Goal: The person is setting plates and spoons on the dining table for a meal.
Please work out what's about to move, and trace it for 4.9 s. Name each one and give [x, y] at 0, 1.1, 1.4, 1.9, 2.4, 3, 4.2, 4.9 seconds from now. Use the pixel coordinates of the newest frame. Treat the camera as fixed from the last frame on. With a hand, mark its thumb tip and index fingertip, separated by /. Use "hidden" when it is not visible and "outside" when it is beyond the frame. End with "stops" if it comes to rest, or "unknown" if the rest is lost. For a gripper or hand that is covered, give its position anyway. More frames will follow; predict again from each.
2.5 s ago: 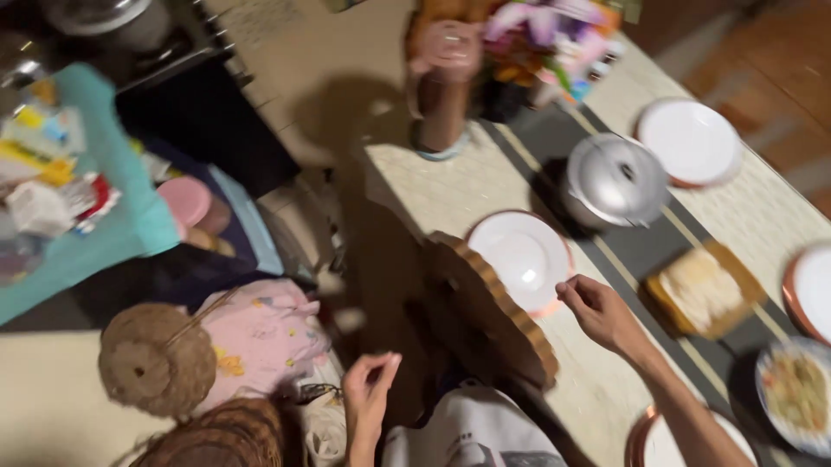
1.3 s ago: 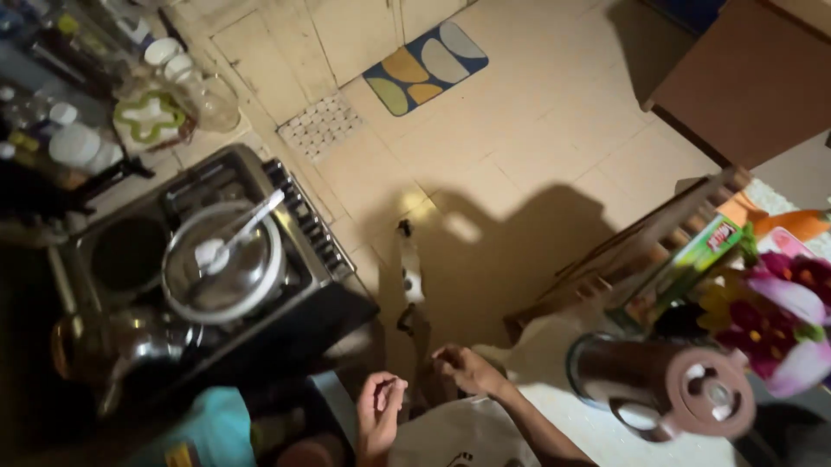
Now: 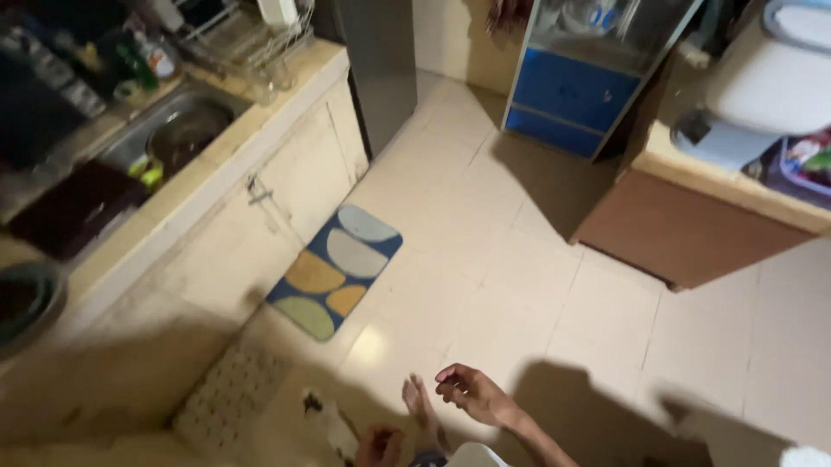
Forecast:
left hand: [391, 423]/[386, 416] [405, 167]/[400, 167] [439, 84]/[440, 83] [510, 1]/[510, 2] outside outside outside outside
right hand: [443, 392]/[436, 385] [433, 98]/[430, 104] [465, 56]/[461, 61] outside/[528, 4] outside outside outside outside

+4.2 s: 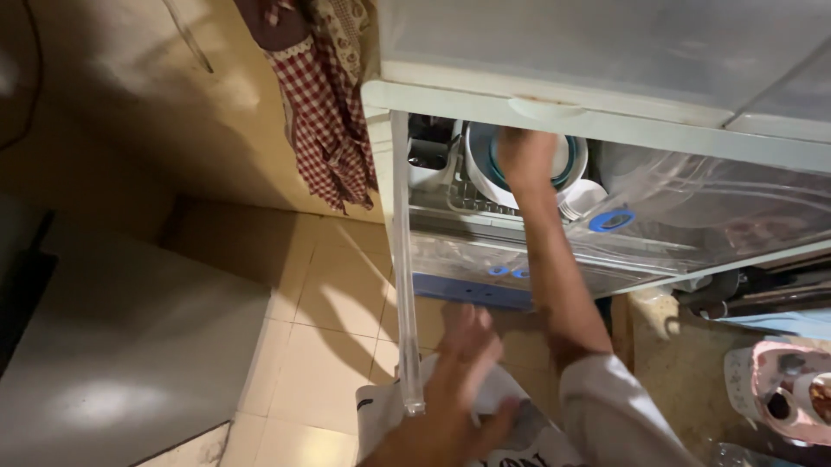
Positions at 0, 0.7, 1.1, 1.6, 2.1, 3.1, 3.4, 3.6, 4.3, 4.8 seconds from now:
bunch of metal spoons: hidden [465, 289] [451, 291] [430, 281] [432, 272] [436, 264] [436, 266] [440, 265] [448, 276] [442, 280]
left hand: [509, 393]/[490, 339] [465, 315]/[478, 315] [446, 314]/[458, 307] [437, 304]/[446, 292] [437, 298]/[451, 290] [434, 298]/[446, 287] [438, 297]/[447, 288] [438, 297]/[450, 291] [450, 309]/[457, 299] [447, 310]/[452, 301]
right hand: [503, 111]/[505, 97] [478, 136]/[475, 127] [474, 107]/[475, 88] [521, 119]/[520, 110] [458, 246]/[446, 231] [442, 136]/[438, 124] [510, 178]/[510, 167] [488, 232]/[483, 217] [437, 143]/[437, 123] [427, 121]/[421, 103]

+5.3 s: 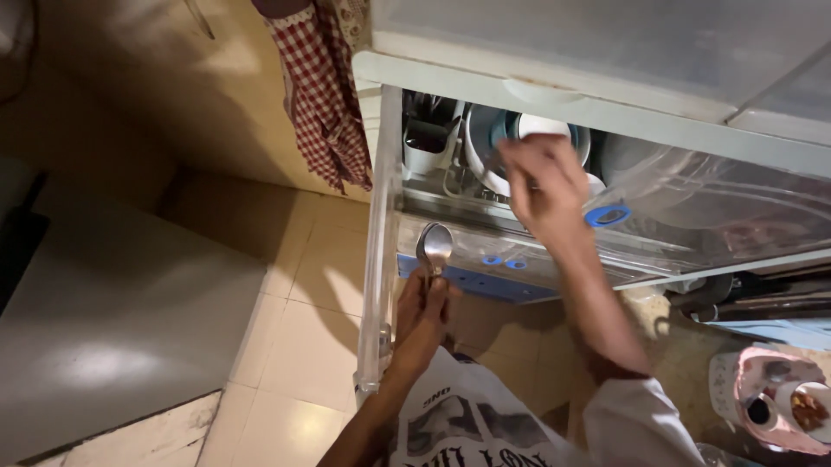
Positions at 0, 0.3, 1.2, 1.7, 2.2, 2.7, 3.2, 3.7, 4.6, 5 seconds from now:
bunch of metal spoons: [435, 253] [434, 251] [416, 264] [417, 266] [429, 261] [423, 268] [415, 265] [420, 259] [421, 260] [413, 253]
left hand: [440, 278]/[448, 279] [428, 270]/[448, 271] [427, 287]/[435, 294] [438, 287]/[442, 282] [434, 277]/[449, 264] [435, 284]/[439, 280] [428, 282]/[433, 284] [430, 273]/[437, 276] [437, 291]/[436, 274] [424, 270]/[425, 280]
right hand: [508, 153]/[503, 144] [472, 214]/[462, 202] [407, 104]/[417, 79] [478, 165]/[477, 144] [441, 266]/[445, 247] [456, 96]/[455, 69] [442, 80]/[446, 63] [497, 163]/[499, 161] [450, 79]/[450, 63] [450, 74]/[450, 51]

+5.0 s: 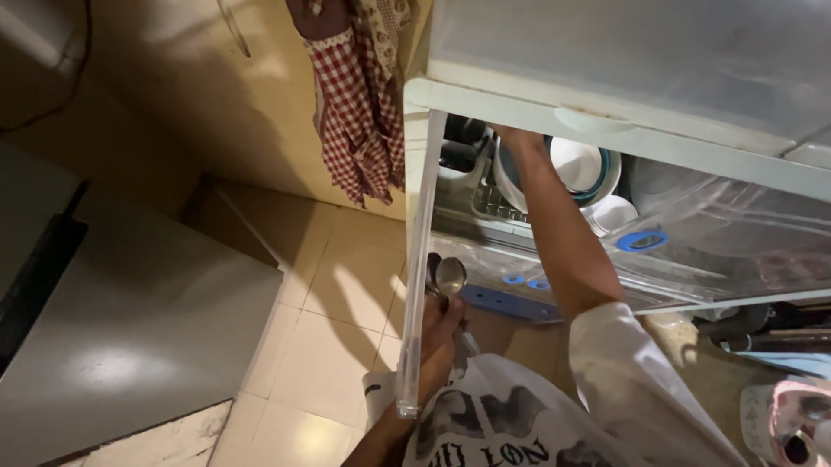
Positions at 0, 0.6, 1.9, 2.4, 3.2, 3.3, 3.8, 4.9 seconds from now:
bunch of metal spoons: [447, 283] [465, 292] [510, 369] [532, 372] [473, 353] [464, 350] [505, 303] [515, 287]
left hand: [457, 301]/[458, 310] [472, 304]/[476, 302] [511, 404]/[494, 414] [532, 416]/[521, 425] [477, 384]/[477, 391] [478, 380]/[482, 386] [520, 333]/[532, 348] [528, 313]/[531, 313]
right hand: [482, 103]/[483, 81] [533, 252]/[527, 236] [519, 362]/[518, 330] [530, 354]/[530, 347] [463, 341]/[454, 320] [456, 335]/[450, 316] [512, 320]/[504, 311] [575, 298]/[560, 286]

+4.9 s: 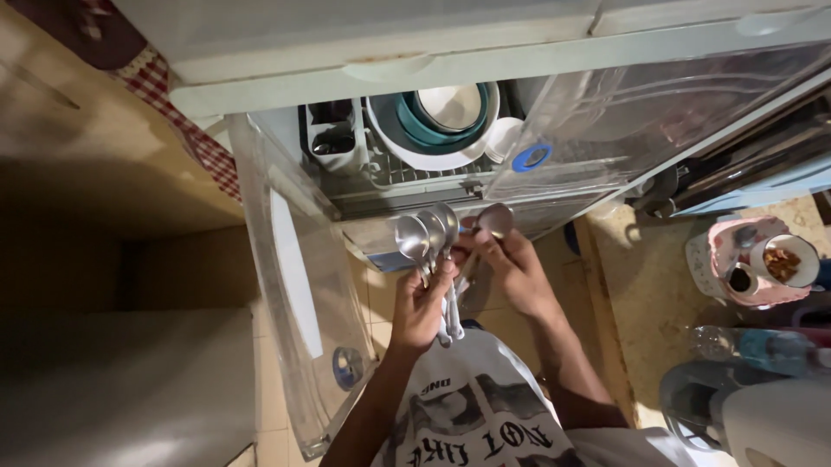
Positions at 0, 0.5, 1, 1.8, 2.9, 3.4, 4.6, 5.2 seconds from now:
bunch of metal spoons: [428, 246] [424, 248] [443, 255] [415, 244] [391, 269] [394, 264] [389, 267] [418, 307]
left hand: [447, 267]/[453, 265] [439, 266]/[453, 257] [446, 273]/[453, 281] [431, 265]/[430, 261] [409, 282]/[417, 289] [411, 281]/[416, 280] [408, 287]/[412, 283] [430, 328]/[434, 335]
right hand: [482, 236]/[468, 229] [517, 224]/[510, 229] [460, 287]/[443, 242] [485, 266]/[476, 247] [383, 88]/[380, 75] [334, 59]/[326, 39] [327, 52]/[322, 32] [421, 172]/[427, 162]

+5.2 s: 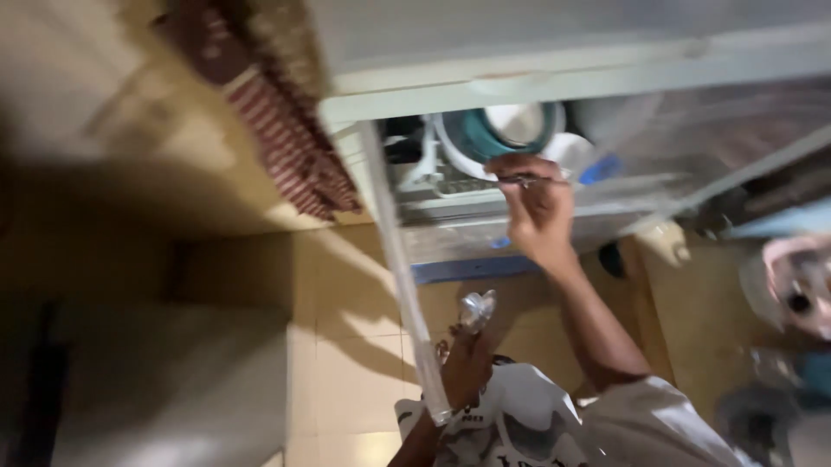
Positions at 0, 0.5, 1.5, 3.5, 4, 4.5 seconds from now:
bunch of metal spoons: [475, 315] [529, 277] [452, 432] [453, 439] [420, 442] [380, 446]
metal fork: [530, 179] [506, 240] [478, 313] [443, 304] [437, 308] [431, 324]
left hand: [488, 336]/[490, 343] [532, 297]/[533, 325] [478, 438]/[486, 451] [463, 438]/[451, 439] unknown
right hand: [508, 182]/[514, 173] [557, 299]/[546, 291] [484, 364]/[467, 349] [434, 321]/[433, 315] [470, 366]/[470, 362] [434, 345]/[437, 342]

